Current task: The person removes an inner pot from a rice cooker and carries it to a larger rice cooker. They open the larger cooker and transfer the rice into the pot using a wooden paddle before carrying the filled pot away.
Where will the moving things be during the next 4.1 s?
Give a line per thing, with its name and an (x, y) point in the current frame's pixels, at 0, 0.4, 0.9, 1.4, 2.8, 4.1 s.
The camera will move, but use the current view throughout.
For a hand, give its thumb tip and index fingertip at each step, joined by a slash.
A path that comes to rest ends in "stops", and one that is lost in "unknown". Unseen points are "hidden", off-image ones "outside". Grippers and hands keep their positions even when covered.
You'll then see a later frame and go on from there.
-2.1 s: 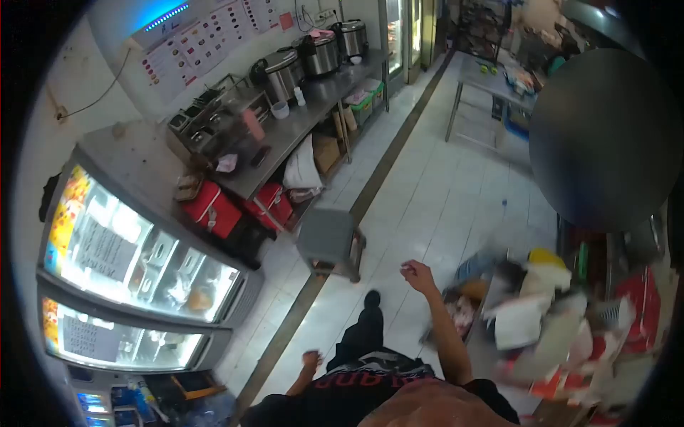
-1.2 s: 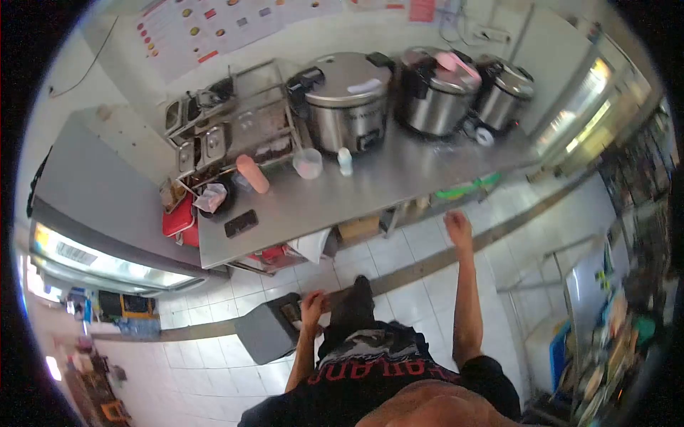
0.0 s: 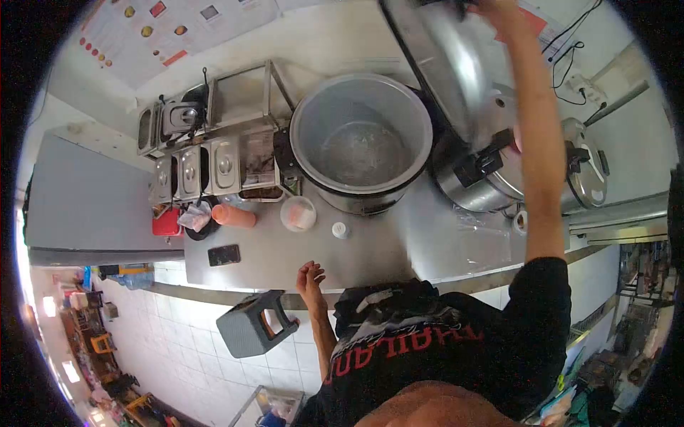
grey metal inner pot: (361, 136) (361, 136) (368, 135) (362, 113) outside outside
black-rimmed hinged rice cooker lid: (440, 62) (498, 77) (497, 64) (497, 64) hidden hidden
left hand: (311, 266)/(313, 262) (298, 189)/(295, 181) (302, 147)/(290, 143) (270, 111)/(272, 108) outside outside
right hand: outside (568, 53)/(569, 51) (423, 131)/(435, 120) (435, 102)/(438, 99) outside outside

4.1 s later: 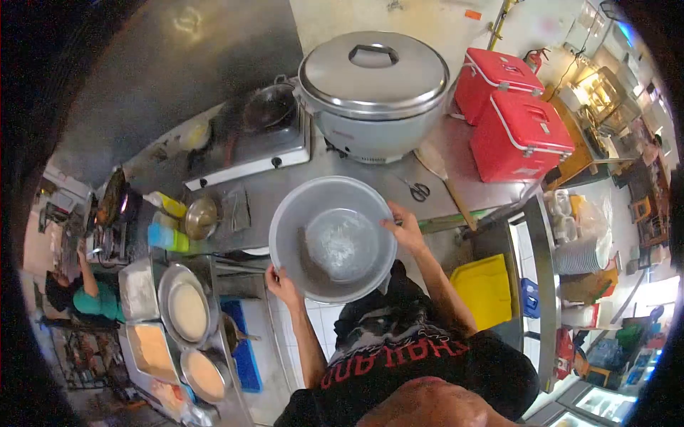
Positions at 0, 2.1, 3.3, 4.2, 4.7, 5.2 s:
grey metal inner pot: (333, 239) hidden (306, 207) stops
large steel lid with black handle: (373, 70) hidden (544, 295) (542, 295) (574, 107) (515, 93)

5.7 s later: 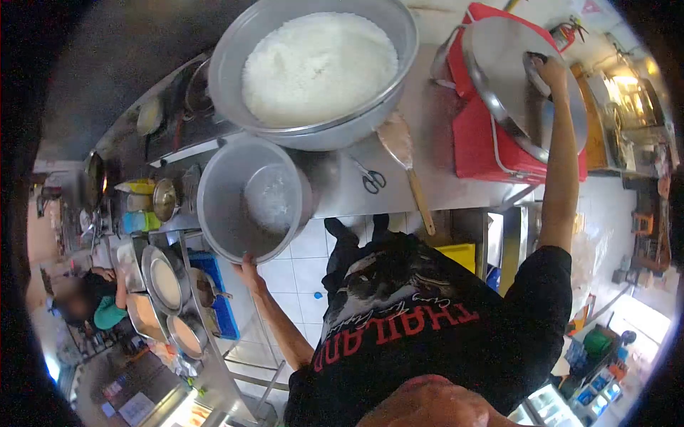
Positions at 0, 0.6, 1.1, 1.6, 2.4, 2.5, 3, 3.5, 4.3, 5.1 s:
large steel lid with black handle: (524, 88) (503, 77) stops
wooden rice paddle: (408, 169) (408, 163) (449, 203) (409, 55) (333, 17) (328, 18) (307, 7) (318, 13) (316, 29) (346, 43)
left hand: (247, 254)/(236, 247) (239, 251)/(233, 247) (216, 241)/(211, 237) (213, 237)/(208, 234) (209, 242)/(213, 244) stops
right hand: (535, 58)/(547, 62) (409, 188)/(415, 172) (464, 236)/(472, 233) (440, 83)/(463, 67) (329, 25)/(336, 8) (321, 30)/(329, 11) (288, 50)/(293, 31) (292, 53)/(304, 30) (304, 50)/(319, 29) (305, 73)/(333, 57)

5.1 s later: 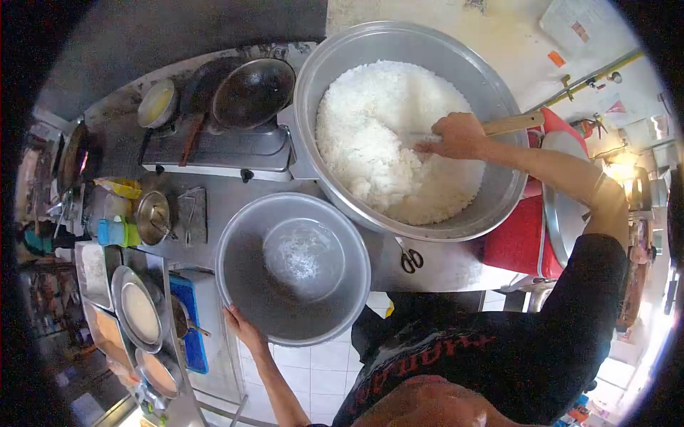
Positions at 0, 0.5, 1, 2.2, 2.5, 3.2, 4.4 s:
grey metal inner pot: (293, 269) (290, 266) (289, 268) (286, 265) (290, 265) (275, 289) (288, 268)
wooden rice paddle: (470, 133) (477, 152) (483, 154) (501, 105) (456, 115) (323, 264) (334, 256)
right hand: (420, 150)/(447, 140) (429, 163)/(456, 159) (434, 165)/(458, 155) (492, 110)/(507, 110) (451, 116)/(471, 102) (310, 276)/(316, 272) (306, 279)/(318, 267)

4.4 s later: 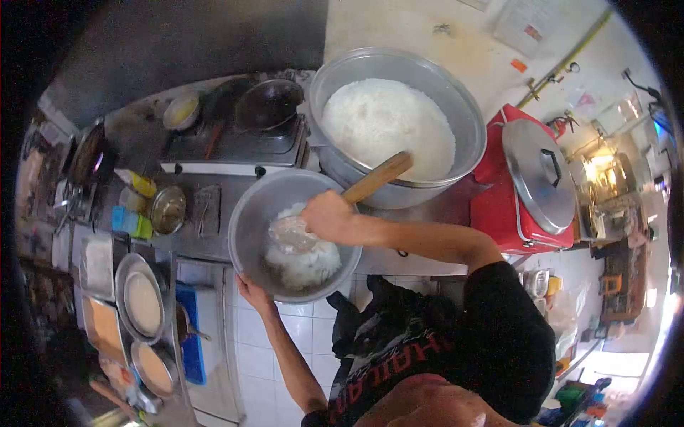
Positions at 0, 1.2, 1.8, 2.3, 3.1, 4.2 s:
grey metal inner pot: (295, 236) (295, 253) (295, 250) (294, 241) stops
wooden rice paddle: (337, 205) (385, 70) (413, 83) (428, 115) (447, 97) (329, 197)
left hand: (241, 273)/(247, 267) (239, 279)/(233, 283) (237, 279)/(234, 280) (237, 269)/(235, 267) (233, 270)/(234, 267) (237, 267)/(241, 264)
right hand: (314, 225)/(323, 216) (383, 74)/(396, 62) (383, 99)/(402, 92) (390, 122)/(408, 120) (451, 92)/(460, 101) (318, 218)/(321, 218)

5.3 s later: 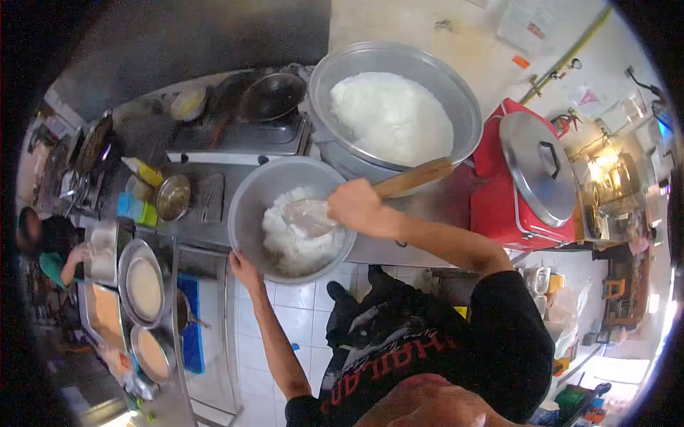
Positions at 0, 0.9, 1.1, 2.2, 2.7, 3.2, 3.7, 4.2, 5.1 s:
grey metal inner pot: (293, 220) (291, 235) (292, 235) (290, 243) (291, 233) (290, 230) (294, 224) (281, 226) (284, 222)
wooden rice paddle: (363, 197) (445, 86) (433, 89) (439, 100) (431, 106) (426, 102) (427, 79) (298, 161) (309, 223)
left hand: (237, 250)/(242, 249) (236, 260)/(229, 263) (234, 256)/(231, 260) (240, 263)/(231, 264) (242, 257)/(233, 256) (241, 256)/(231, 259) (242, 258)/(237, 257) (233, 251)/(235, 244) (236, 249)/(239, 242)
right hand: (337, 214)/(346, 206) (443, 95)/(448, 81) (432, 101)/(436, 86) (419, 119)/(429, 111) (406, 116)/(422, 115) (409, 106)/(426, 108) (426, 70)/(433, 72) (289, 180)/(294, 177) (290, 243)/(292, 243)

